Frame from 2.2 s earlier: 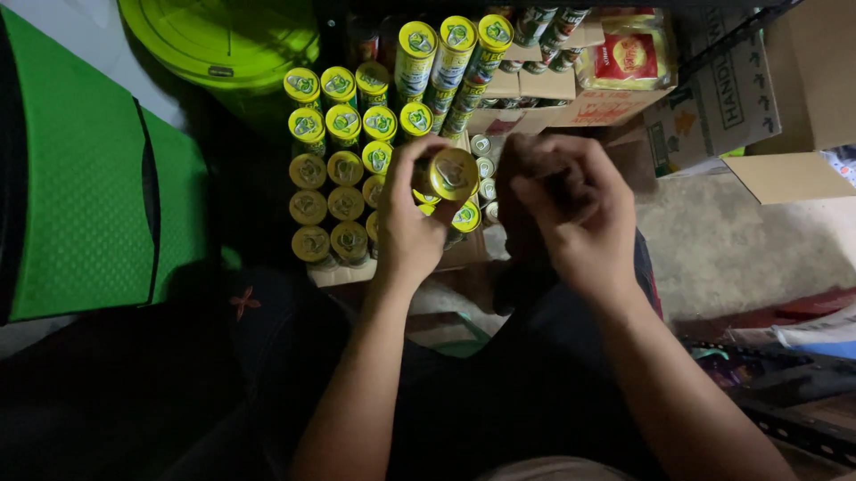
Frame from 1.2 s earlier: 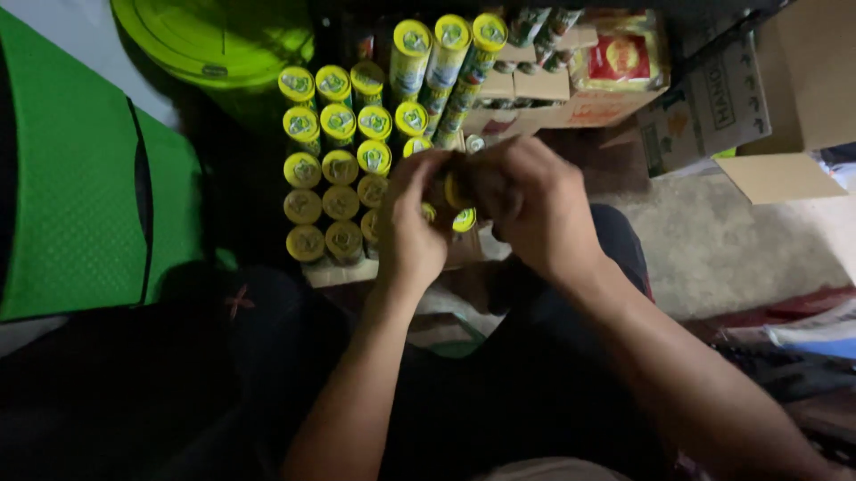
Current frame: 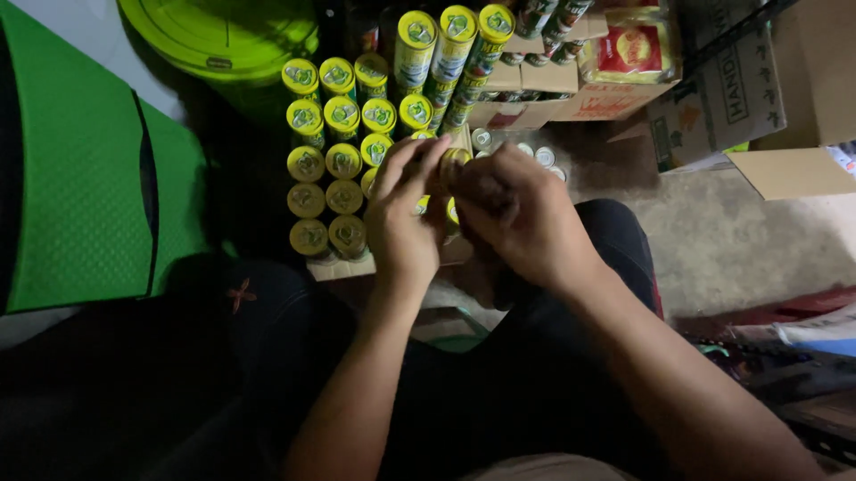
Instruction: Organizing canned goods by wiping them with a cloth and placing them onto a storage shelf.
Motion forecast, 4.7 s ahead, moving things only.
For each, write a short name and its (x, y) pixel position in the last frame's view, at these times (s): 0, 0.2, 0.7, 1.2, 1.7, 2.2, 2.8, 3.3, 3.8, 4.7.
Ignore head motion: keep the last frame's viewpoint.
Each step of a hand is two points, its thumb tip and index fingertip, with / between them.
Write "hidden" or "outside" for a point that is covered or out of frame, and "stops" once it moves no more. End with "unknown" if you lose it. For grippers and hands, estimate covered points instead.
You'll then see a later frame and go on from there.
dark brown cloth: (488, 200) (494, 208) (533, 225) (530, 234) (523, 222) (551, 93) outside outside outside (505, 179)
green and yellow sardine can: (448, 171) (454, 174) (472, 179) (473, 169) (466, 170) (516, 43) outside outside outside hidden
left hand: (437, 193)/(445, 137) (443, 204)/(450, 136) (470, 195)/(463, 139) (470, 182)/(446, 128) (441, 171)/(458, 158) (471, 89)/(451, 24) outside outside outside outside
right hand: (462, 207)/(468, 179) (493, 221)/(474, 180) (549, 186)/(541, 164) (517, 192)/(513, 188) (485, 210)/(492, 183) (490, 119)/(494, 35) outside outside outside (545, 123)/(503, 127)

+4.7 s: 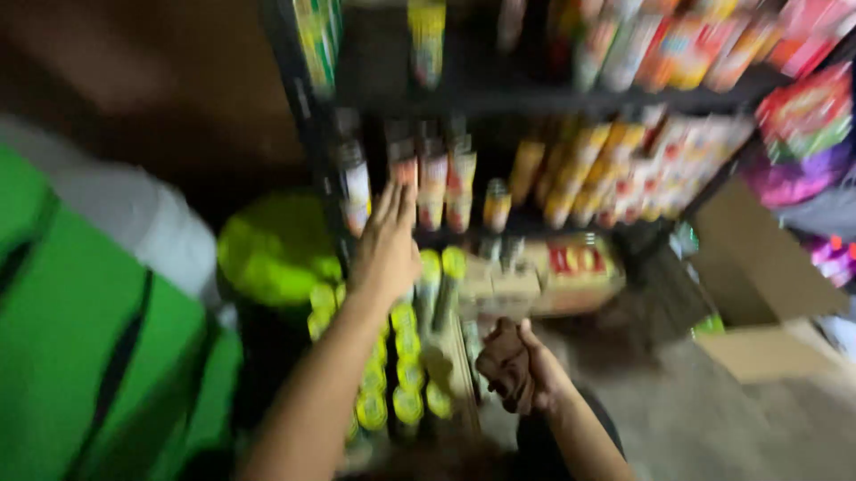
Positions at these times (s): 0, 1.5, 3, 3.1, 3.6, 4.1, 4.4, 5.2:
dark brown cloth: (506, 365) (515, 397) (449, 435) (450, 447) (451, 444) (446, 440) (428, 431) (435, 392)
green and yellow sardine can: hidden hidden (445, 400) (446, 408) (444, 398) (439, 401) (429, 395) (431, 411)
left hand: (404, 241)/(407, 182) (434, 395)/(432, 388) (419, 411)/(445, 398) (421, 409)/(452, 401) (418, 400)/(439, 390) (412, 401)/(432, 389) (408, 399)/(435, 388) (406, 398)/(437, 381)
right hand: (525, 319)/(497, 324) (530, 385)/(518, 381) outside/(441, 428) (457, 478)/(445, 431) (469, 448)/(449, 419) (469, 450)/(439, 413) (452, 438)/(431, 409) (436, 414)/(418, 367)

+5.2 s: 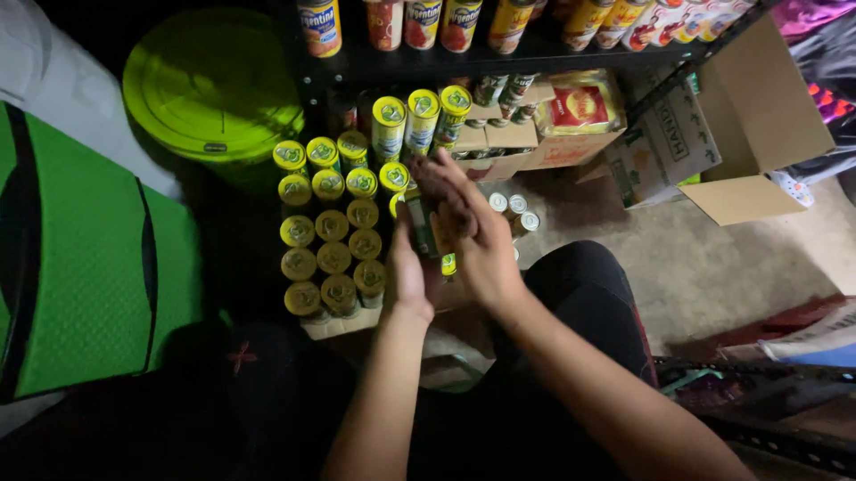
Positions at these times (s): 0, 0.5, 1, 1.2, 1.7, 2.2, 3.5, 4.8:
dark brown cloth: (448, 203) (466, 188) (468, 202) (440, 258) (483, 227) (487, 232) (490, 257) (492, 226)
green and yellow sardine can: (425, 224) (442, 225) (442, 229) (403, 219) (431, 199) (434, 194) (421, 188) (453, 205)
left hand: (398, 211)/(430, 193) (412, 213)/(448, 196) (404, 208)/(449, 191) (365, 205)/(404, 194) (415, 190)/(441, 185) (423, 194)/(438, 187) (430, 194)/(411, 163) (461, 225)/(451, 175)
right hand: (448, 227)/(429, 173) (454, 211)/(443, 166) (457, 216)/(444, 177) (446, 249)/(441, 206) (478, 220)/(486, 194) (472, 221)/(474, 192) (487, 230)/(481, 212) (478, 229)/(473, 196)

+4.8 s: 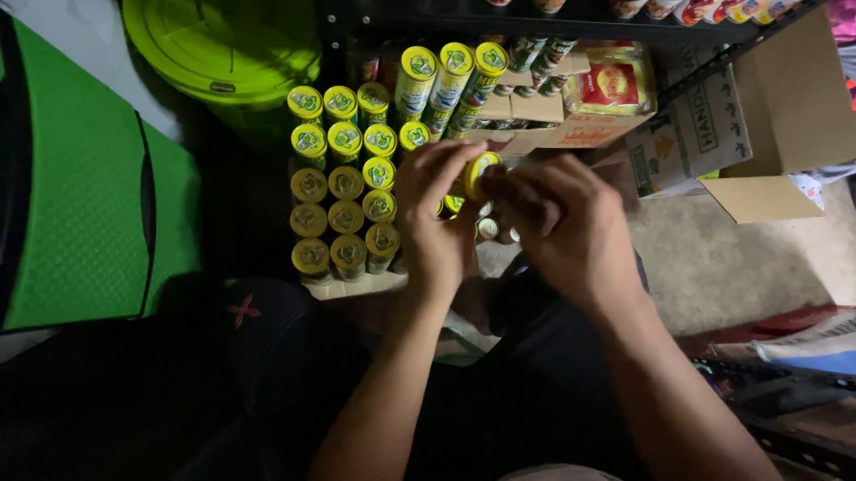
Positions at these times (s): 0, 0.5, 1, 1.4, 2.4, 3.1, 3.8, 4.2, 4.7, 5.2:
dark brown cloth: (519, 207) (514, 216) (518, 223) (517, 216) (517, 208) (540, 197) (545, 214) (557, 206) (623, 68) outside
green and yellow sardine can: (475, 178) (473, 179) (480, 174) (473, 175) (482, 177) (451, 154) (487, 172) (507, 154) outside hidden
left hand: (481, 201)/(477, 143) (474, 204)/(475, 145) (469, 195)/(481, 143) (473, 190)/(485, 141) (474, 200)/(481, 140) (483, 170)/(428, 121) (479, 165)/(480, 146) (517, 199)/(498, 133) (560, 50)/outside unknown
right hand: (502, 208)/(501, 171) (492, 217)/(489, 187) (495, 200)/(495, 182) (499, 190)/(498, 164) (499, 210)/(502, 170) (544, 170)/(543, 159) (517, 193)/(529, 176) (532, 181)/(544, 166) (577, 30)/outside outside

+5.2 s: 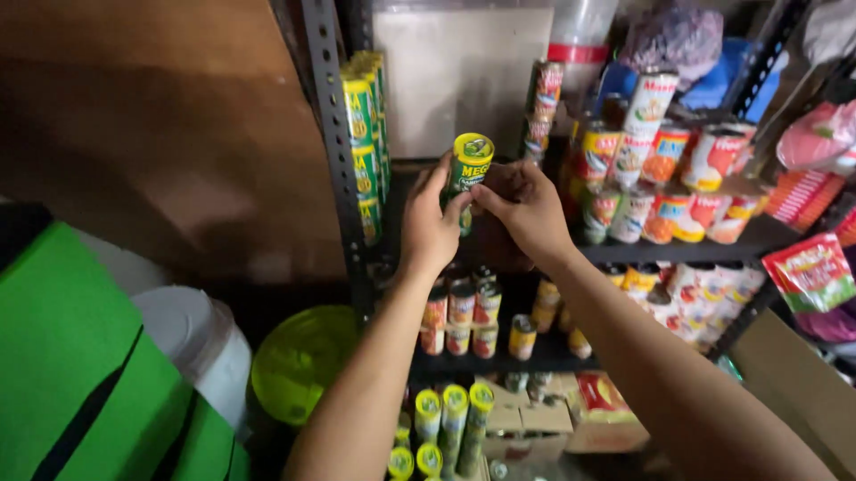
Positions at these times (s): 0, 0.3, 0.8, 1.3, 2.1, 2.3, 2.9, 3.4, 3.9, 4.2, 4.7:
dark brown cloth: (503, 214) (490, 196) (489, 201) (491, 206) outside outside (599, 470) (609, 469) (609, 458) (596, 479) (509, 474)
green and yellow sardine can: hidden hidden hidden hidden hidden hidden hidden outside (588, 463) (524, 463) (505, 453)
left hand: (466, 194)/(448, 150) (456, 190)/(440, 145) (462, 217)/(447, 176) (462, 220)/(444, 178) (503, 310)/(512, 299) (561, 414)/(564, 410) outside outside outside/(580, 433) (515, 463)/(506, 428) (486, 456)/(505, 439)
right hand: (477, 190)/(489, 178) (464, 172)/(476, 165) (465, 175)/(478, 170) (468, 179)/(481, 173) (583, 459)/(589, 452) (604, 479)/(609, 472) (591, 435)/(594, 438) (605, 439)/(607, 442) (612, 458)/(606, 436) (605, 462)/(597, 453) outside/(505, 418)

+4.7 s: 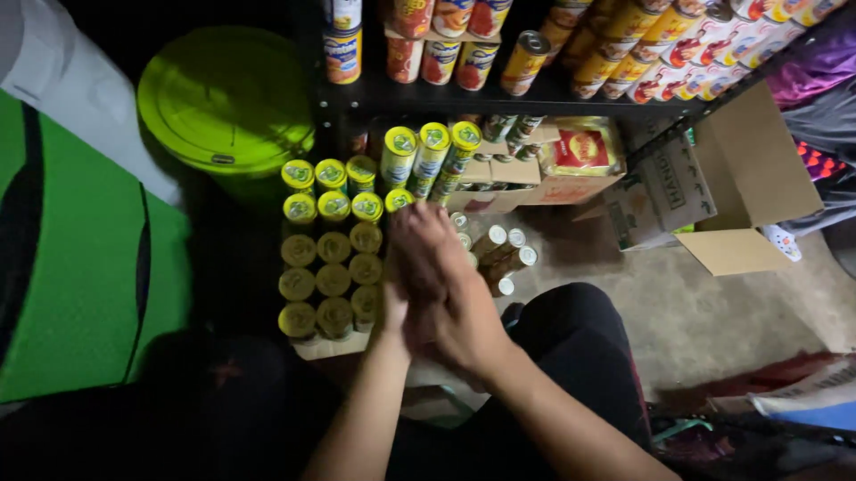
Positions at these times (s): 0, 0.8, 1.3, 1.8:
dark brown cloth: (421, 274) (421, 255) (403, 261) (423, 264)
green and yellow sardine can: (419, 246) (390, 230) (388, 235) (401, 240)
left hand: (398, 244)/(420, 226) (355, 220)/(395, 212) (359, 245)/(402, 236) (368, 234)/(415, 225)
right hand: (439, 285)/(425, 218) (416, 273)/(395, 224) (411, 286)/(386, 244) (421, 292)/(409, 250)

